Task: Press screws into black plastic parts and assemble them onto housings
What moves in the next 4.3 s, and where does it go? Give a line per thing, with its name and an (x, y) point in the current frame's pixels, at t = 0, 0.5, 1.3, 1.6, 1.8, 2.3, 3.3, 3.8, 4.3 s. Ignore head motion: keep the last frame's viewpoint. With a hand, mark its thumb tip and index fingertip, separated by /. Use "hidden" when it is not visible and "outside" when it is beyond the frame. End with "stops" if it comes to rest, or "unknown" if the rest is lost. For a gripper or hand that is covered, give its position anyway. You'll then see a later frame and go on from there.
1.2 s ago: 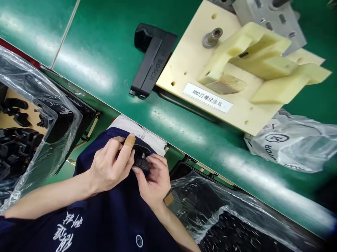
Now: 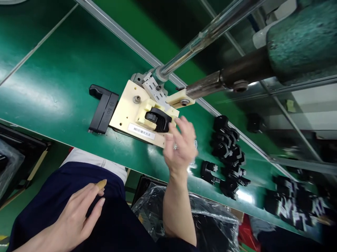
small metal fastener: hidden hidden (202, 167) (159, 179) (149, 175) (145, 176) (167, 109) (166, 107) (170, 107)
left hand: (98, 197)/(104, 188) (109, 197)/(116, 189) (135, 183)/(143, 179) (154, 173)/(157, 169) (155, 173)/(152, 165) (153, 172)/(143, 159) (155, 104)/(173, 95) (169, 104)/(181, 86) (170, 106)/(175, 87)
right hand: (170, 134)/(168, 125) (190, 153)/(187, 153) (203, 165)/(202, 165) (163, 174)/(167, 174) (149, 175)/(148, 177) (147, 175)/(148, 174) (175, 116)/(197, 109) (176, 111)/(189, 98) (177, 111)/(185, 100)

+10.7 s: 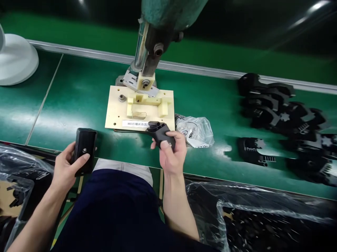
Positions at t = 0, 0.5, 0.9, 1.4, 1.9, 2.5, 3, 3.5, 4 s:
black curved plastic clamp part: (164, 137) (136, 167) (108, 194) (100, 196) (98, 193) (101, 191) (101, 176) (99, 171) (107, 167)
black star knob screw: (153, 126) hidden hidden hidden hidden hidden (107, 166) (97, 162) (105, 156)
black Bosch housing: hidden (89, 183) (85, 195) (87, 211) (87, 210) (86, 204) (87, 185) (95, 189) (105, 188)
right hand: (163, 142)/(167, 133) (149, 179)/(137, 173) (103, 204)/(114, 201) (105, 196)/(107, 199) (105, 193)/(107, 197) (96, 196)/(102, 190) (87, 206)/(91, 186) (99, 199)/(100, 183) (111, 194)/(109, 180)

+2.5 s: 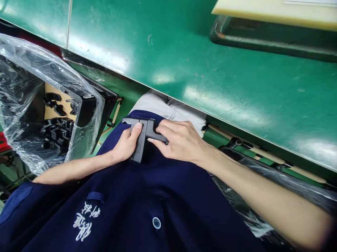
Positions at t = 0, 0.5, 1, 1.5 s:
black curved plastic clamp part: (156, 133) (164, 116) (172, 107) (198, 100)
black star knob screw: hidden (177, 105) (171, 90) (201, 76)
black Bosch housing: (138, 140) (143, 122) (160, 129) (186, 134)
left hand: (143, 120)/(139, 139) (136, 107)/(144, 121) (144, 103)/(145, 78) (180, 93)/(169, 79)
right hand: (150, 136)/(156, 133) (142, 143)/(145, 124) (164, 143)/(164, 125) (200, 147)/(187, 124)

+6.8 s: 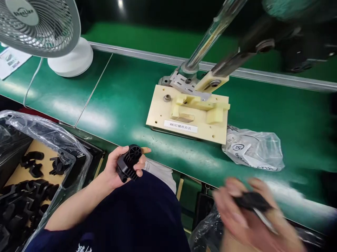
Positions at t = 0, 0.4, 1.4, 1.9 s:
black curved plastic clamp part: (129, 162) (128, 168) (143, 178) (160, 182)
black star knob screw: (254, 204) (159, 158) (150, 173) (169, 187)
left hand: (129, 145)/(148, 150) (132, 155)/(145, 156) (144, 178)/(153, 161) (161, 187)/(170, 157)
right hand: (249, 194)/(226, 170) (162, 159)/(156, 148) (152, 176)/(152, 158) (175, 187)/(156, 172)

